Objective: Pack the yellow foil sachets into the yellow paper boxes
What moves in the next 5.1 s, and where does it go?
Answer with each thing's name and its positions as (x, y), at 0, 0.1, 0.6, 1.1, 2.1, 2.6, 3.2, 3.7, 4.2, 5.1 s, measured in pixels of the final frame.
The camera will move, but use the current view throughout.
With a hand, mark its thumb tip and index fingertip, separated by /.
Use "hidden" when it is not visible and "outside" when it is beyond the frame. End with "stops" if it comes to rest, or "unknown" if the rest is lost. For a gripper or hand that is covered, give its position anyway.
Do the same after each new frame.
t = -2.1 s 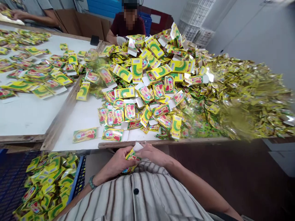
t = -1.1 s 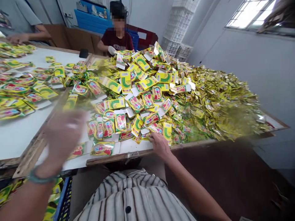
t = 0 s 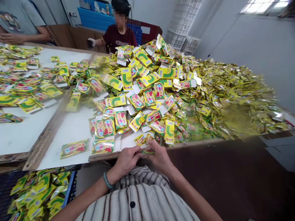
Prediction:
yellow paper box: (126, 132) (126, 132) (126, 132) (126, 132) (113, 136) (116, 138) (118, 145) (121, 151) (118, 154) hidden
small bunch of yellow foil sachets: (146, 149) (147, 152) (148, 140) (134, 151) (119, 143) (123, 149) (138, 124) (129, 136) (124, 143) hidden
left hand: (143, 154)/(139, 159) (147, 156)/(141, 160) (139, 139)/(137, 136) (134, 143)/(132, 150) (110, 133)/(113, 135) (116, 139)/(116, 137) (117, 145)/(118, 139) (121, 148)/(123, 144) (121, 146)/(122, 140) (96, 115)/(100, 114)
right hand: (145, 155)/(147, 146) (144, 159)/(149, 149) (152, 143)/(151, 139) (136, 146)/(137, 142) (130, 143)/(121, 145) (124, 143)/(125, 141) (136, 129)/(137, 127) (132, 137)/(130, 134) (126, 140)/(124, 141) (147, 140)/(146, 139)

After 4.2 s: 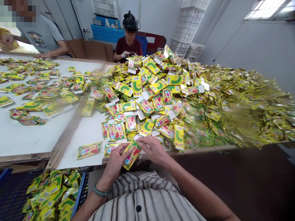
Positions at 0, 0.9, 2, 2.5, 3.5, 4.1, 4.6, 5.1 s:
yellow paper box: (131, 123) (131, 123) (131, 123) (131, 123) (131, 123) (130, 119) (132, 131) (133, 148)
small bunch of yellow foil sachets: hidden (158, 142) (146, 145) (141, 145) (138, 148) (148, 144) (151, 133) (141, 136)
left hand: (134, 148)/(134, 143) (112, 118)/(115, 118) (148, 144)/(145, 142) (143, 143)/(137, 141) (140, 148)/(139, 145) (134, 124)/(126, 113) (136, 132)/(131, 131) (137, 144)/(137, 139)
right hand: (139, 143)/(136, 144) (157, 143)/(156, 143) (152, 141)/(149, 135) (147, 141)/(149, 143) unknown

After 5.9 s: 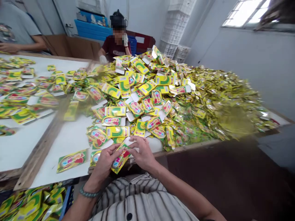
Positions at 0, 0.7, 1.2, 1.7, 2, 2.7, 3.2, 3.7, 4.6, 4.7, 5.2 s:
yellow paper box: (121, 158) (132, 150) (131, 149) hidden hidden hidden hidden hidden hidden hidden hidden
yellow paper box: (170, 136) (170, 136) (170, 136) (174, 136) (150, 145) (135, 144) (136, 143) (136, 143) (136, 143) (136, 143) (137, 149)
small bunch of yellow-green foil sachets: hidden hidden hidden hidden hidden (170, 143) (149, 151) (147, 142) (156, 146) (158, 143) (147, 138)
left hand: (124, 149)/(125, 143) (134, 150)/(128, 140) (135, 150)/(130, 140) (100, 114)/(92, 105) (141, 146)/(146, 137) (135, 144)/(130, 141) (149, 149)/(148, 150) (150, 142)/(144, 137) (141, 143)/(133, 138) (139, 143)/(132, 136) (140, 145)/(137, 143)
right hand: (127, 150)/(128, 142) (138, 144)/(143, 133) (136, 145)/(138, 133) (178, 143)/(177, 137) (159, 149)/(155, 141) (171, 140)/(170, 145) (153, 149)/(148, 149) (180, 125)/(179, 125) (156, 146)/(155, 145) (156, 141)/(156, 141) (145, 140)/(150, 141)

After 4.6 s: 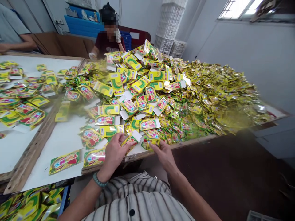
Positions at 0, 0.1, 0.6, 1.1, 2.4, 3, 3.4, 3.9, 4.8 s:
yellow paper box: (130, 142) (131, 141) (131, 148) (130, 153) (126, 157) (124, 156) (123, 155) hidden hidden
yellow paper box: (149, 124) (149, 124) (149, 124) (149, 124) (149, 124) (149, 124) (149, 124) (147, 125) (137, 142)
small bunch of yellow-green foil sachets: (151, 144) (152, 141) (142, 136) (139, 137) hidden hidden hidden hidden hidden
left hand: (135, 142)/(127, 137) (134, 141)/(126, 134) (134, 144)/(131, 142) (134, 146)/(131, 143) (131, 149)/(130, 144) (129, 147)/(127, 143) (129, 151)/(129, 145) (108, 119)/(102, 107) (137, 139)/(134, 134)
right hand: (150, 144)/(149, 143) (150, 139)/(151, 139) (140, 139)/(144, 139) (138, 138)/(139, 136) (135, 145)/(133, 147) (129, 150)/(129, 153) (127, 148)/(127, 152) (146, 126)/(152, 119) (175, 115)/(178, 119)

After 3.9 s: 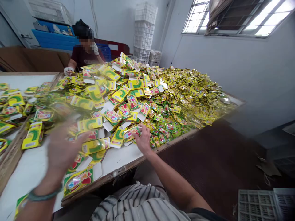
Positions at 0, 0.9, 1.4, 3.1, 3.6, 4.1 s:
yellow paper box: (132, 133) (123, 152) (120, 158) hidden hidden hidden
yellow paper box: (140, 140) (140, 140) hidden (139, 140) (120, 152) hidden
yellow foil sachet: hidden (160, 122) (132, 141) hidden hidden hidden
left hand: (87, 134)/(80, 123) (124, 149)/(121, 144) (121, 152)/(120, 146) unknown
right hand: (133, 133)/(137, 125) (158, 118)/(162, 120) (135, 137)/(139, 138) (140, 143)/(144, 133) (128, 155)/(131, 150) (156, 141)/(154, 137)

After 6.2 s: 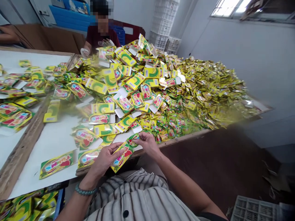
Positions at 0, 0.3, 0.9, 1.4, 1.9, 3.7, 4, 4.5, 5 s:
yellow paper box: (121, 157) (123, 156) (125, 152) (123, 152) (124, 153) hidden hidden hidden hidden
yellow foil sachet: hidden hidden (145, 121) (133, 135) (131, 140) hidden hidden hidden hidden
yellow-green foil sachet: hidden hidden (147, 136) (147, 136) (147, 136) (147, 136) (144, 137) (140, 138) (134, 144)
yellow foil sachet: hidden hidden hidden hidden hidden hidden hidden (147, 127) (139, 141)
left hand: (127, 149)/(126, 143) (128, 148)/(128, 143) (130, 143)/(128, 140) (127, 143)/(126, 138) (129, 146)/(127, 139) unknown
right hand: (133, 140)/(139, 142) (132, 142)/(137, 145) (146, 125)/(146, 117) (135, 135)/(136, 138) (130, 143)/(135, 144) (148, 126)/(149, 123) (148, 127)/(149, 124) (148, 127)/(149, 126) (139, 141)/(138, 139)

